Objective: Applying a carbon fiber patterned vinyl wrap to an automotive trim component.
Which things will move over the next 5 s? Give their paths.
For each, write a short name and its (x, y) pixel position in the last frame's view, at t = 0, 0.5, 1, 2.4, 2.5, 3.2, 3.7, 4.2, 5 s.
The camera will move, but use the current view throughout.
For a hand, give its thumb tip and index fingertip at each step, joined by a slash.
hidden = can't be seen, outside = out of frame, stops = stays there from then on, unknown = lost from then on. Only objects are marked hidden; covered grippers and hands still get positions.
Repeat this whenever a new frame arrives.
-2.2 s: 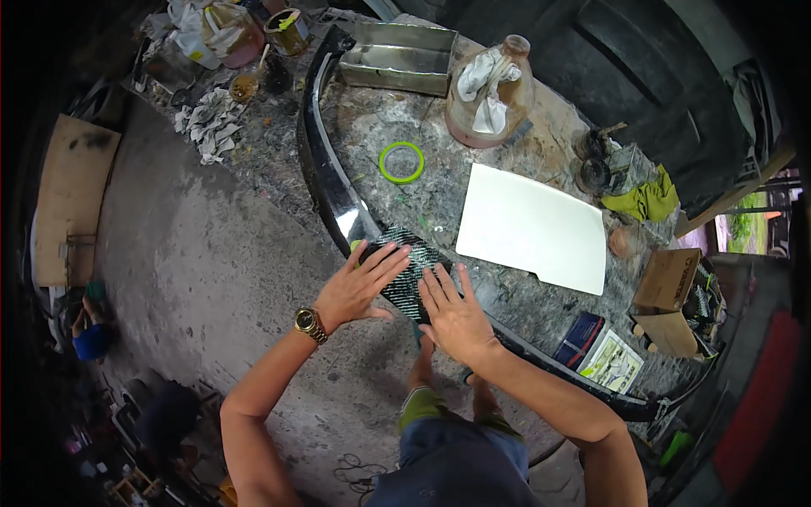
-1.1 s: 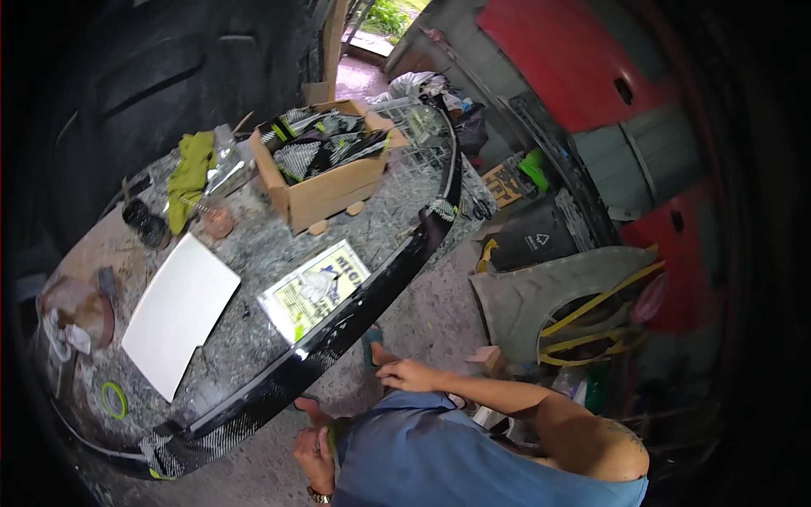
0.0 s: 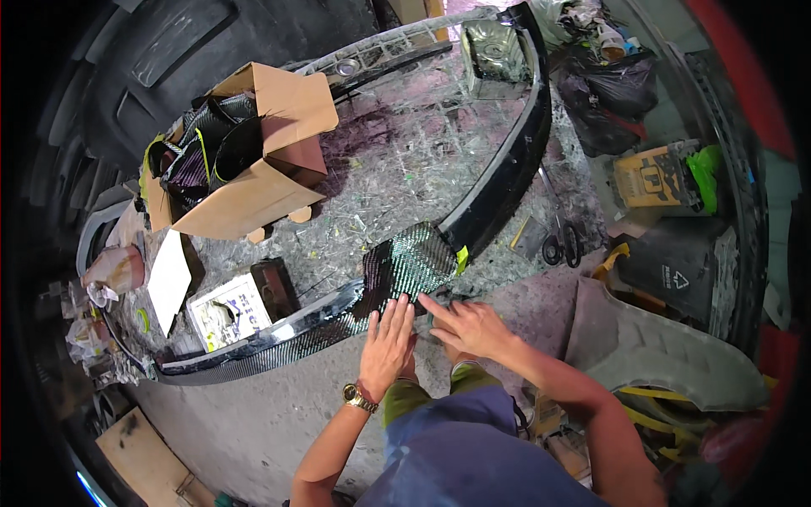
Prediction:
carbon fiber patterned wrap strip: (310, 340) (310, 340) (310, 340) (310, 340) (310, 340) (310, 340) (310, 340) (334, 334) (328, 342)
right hand: (437, 329)/(422, 295) (432, 310)/(422, 268) (418, 305)/(423, 248) (403, 329)/(401, 281) (399, 319)/(398, 269) (439, 378)/(429, 348) (411, 312)/(413, 318) (398, 296)/(406, 303) (512, 388)/(517, 382)

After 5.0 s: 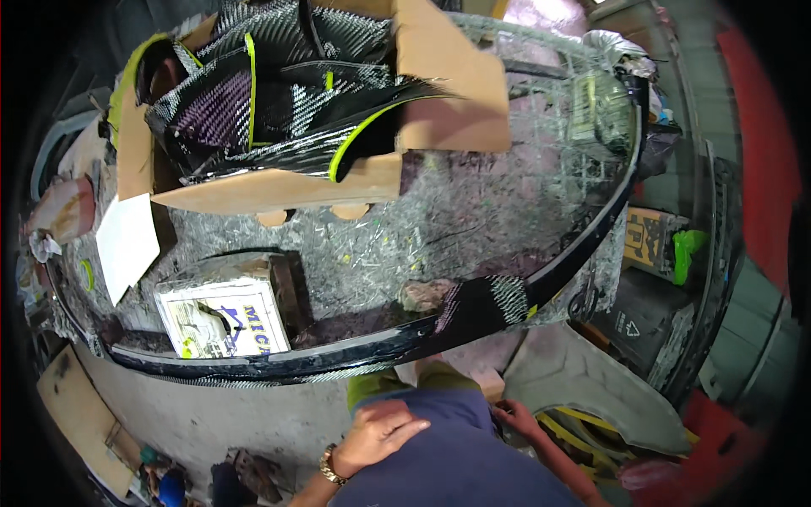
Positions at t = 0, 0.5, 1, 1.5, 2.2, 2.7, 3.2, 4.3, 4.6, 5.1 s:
carbon fiber patterned wrap strip: (355, 368) (421, 331) (414, 312) (258, 389) (387, 301) (345, 299) (326, 338) (391, 364) (338, 347) (307, 369)
left hand: (422, 418)/(415, 415) (419, 348)/(402, 318) (415, 345)/(410, 331) (412, 411)/(420, 416) (436, 364)/(454, 353) (444, 395)/(462, 382) (443, 395)/(461, 380) (485, 396)/(482, 380) (450, 369)/(460, 343) (446, 358)/(448, 343)
right hand: (493, 407)/(495, 400) (458, 298)/(457, 286) (419, 285)/(417, 271) outside (433, 276)/(428, 263) (427, 282)/(432, 269) (422, 318)/(439, 268) (417, 319)/(439, 272) (420, 316)/(453, 270) (425, 296)/(443, 262)

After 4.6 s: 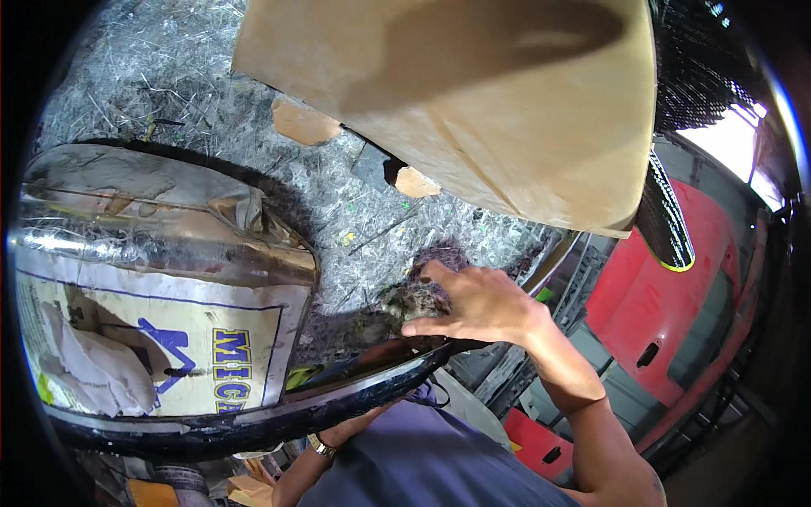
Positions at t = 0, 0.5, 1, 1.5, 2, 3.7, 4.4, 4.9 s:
carbon fiber patterned wrap strip: (393, 389) (298, 390) (154, 333) stops
left hand: (404, 383)/(405, 355) (402, 372)/(394, 353) (409, 359)/(401, 331) (411, 347)/(405, 324) (415, 346)/(408, 321) (410, 346)/(402, 326) (407, 342)/(395, 332) (364, 335)/(353, 310)
right hand: (413, 330)/(441, 282) (436, 311)/(447, 275) (448, 303)/(452, 272) (463, 318)/(458, 284) (405, 270)/(406, 242) (403, 241)/(410, 229) (429, 229)/(430, 203) (472, 285)/(485, 263)

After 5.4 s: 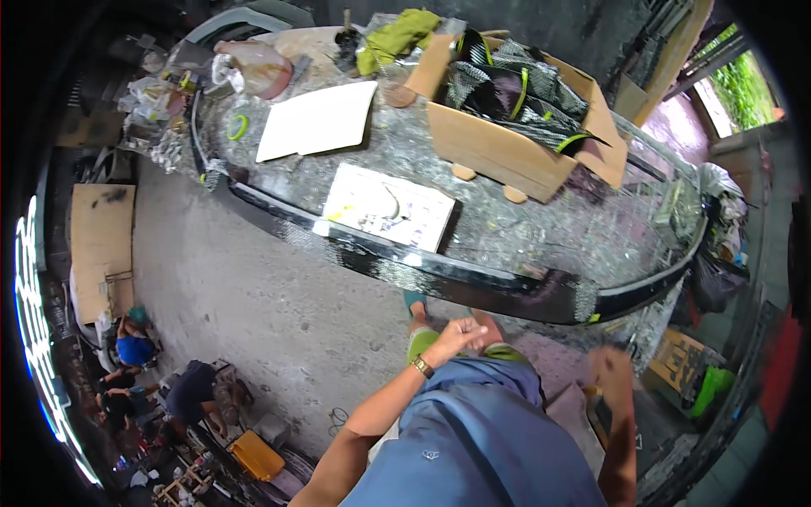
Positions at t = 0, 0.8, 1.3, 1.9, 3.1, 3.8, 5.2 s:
left hand: (481, 325)/(479, 334) (290, 255)/(275, 239) (390, 289)/(392, 227) (398, 279)/(396, 217) (391, 270)/(380, 277) stops
right hand: (587, 352)/(589, 365) (469, 394)/(469, 394) (436, 366)/(443, 358) (440, 370)/(444, 361) (404, 329)/(406, 329) (411, 333)/(413, 332) (417, 339)/(419, 337)

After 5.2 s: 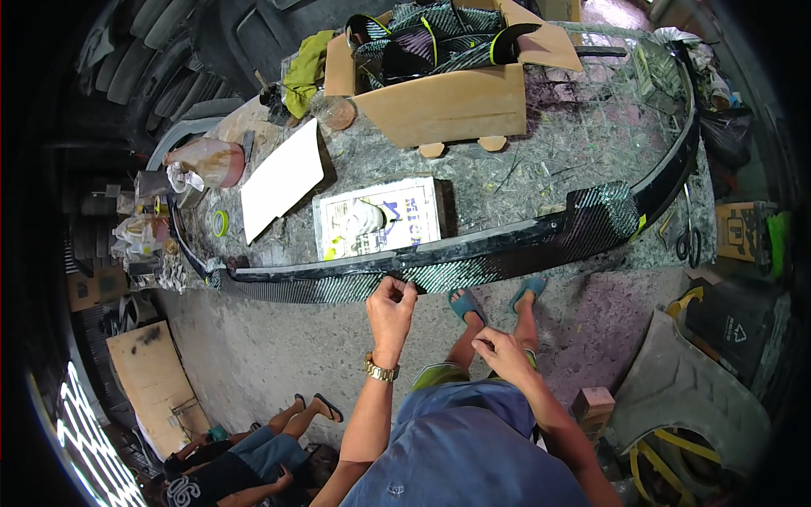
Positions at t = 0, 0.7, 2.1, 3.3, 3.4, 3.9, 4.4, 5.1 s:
left hand: (411, 281)/(406, 291) (409, 281)/(407, 292) (409, 289)/(365, 285) (571, 275)/(560, 235) (566, 272)/(563, 227) (560, 261)/(570, 219) (578, 275)/(578, 219) (445, 387)/(450, 391)
right hand: (475, 340)/(478, 338) (479, 338)/(483, 337) (542, 342)/(546, 339) (604, 309)/(602, 304) (605, 297)/(602, 282) (597, 265)/(593, 212) (627, 258)/(628, 210) (627, 329)/(630, 334)

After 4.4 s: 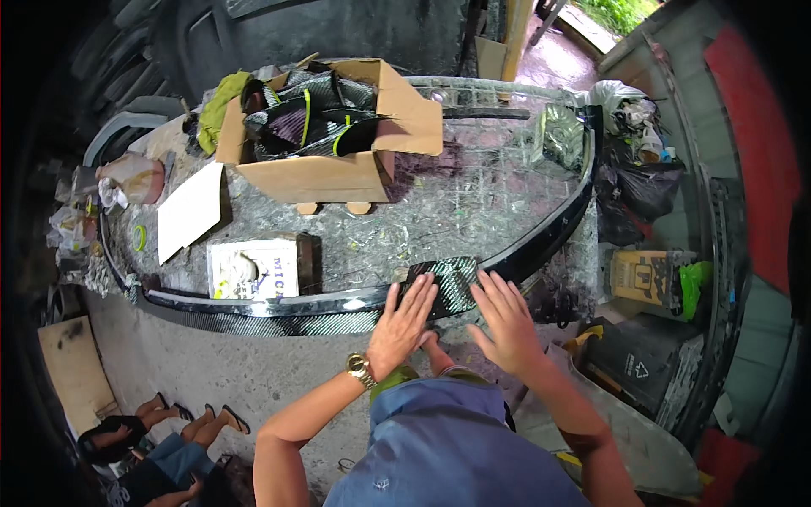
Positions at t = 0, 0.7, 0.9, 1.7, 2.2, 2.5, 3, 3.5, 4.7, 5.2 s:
carbon fiber patterned wrap strip: (317, 324) (317, 324) (317, 324) (317, 324) (317, 324) (237, 276) (251, 278) (250, 284) stops
left hand: (433, 332)/(435, 284) (324, 409)/(330, 412) (296, 401)/(306, 408) (183, 317)/(192, 312) (163, 303)/(171, 299) (164, 300)/(170, 298) (160, 299)/(165, 298) (160, 300)/(164, 299) (173, 298)/(177, 292) (167, 296)/(170, 292)
right hand: (472, 327)/(477, 287) (509, 368)/(513, 374) (503, 355)/(508, 360) (350, 383)/(352, 379) (152, 308)/(156, 299) (154, 265)/(159, 254) (155, 270)/(160, 266) (155, 270)/(159, 270) (158, 277)/(160, 273) (155, 277)/(162, 275)

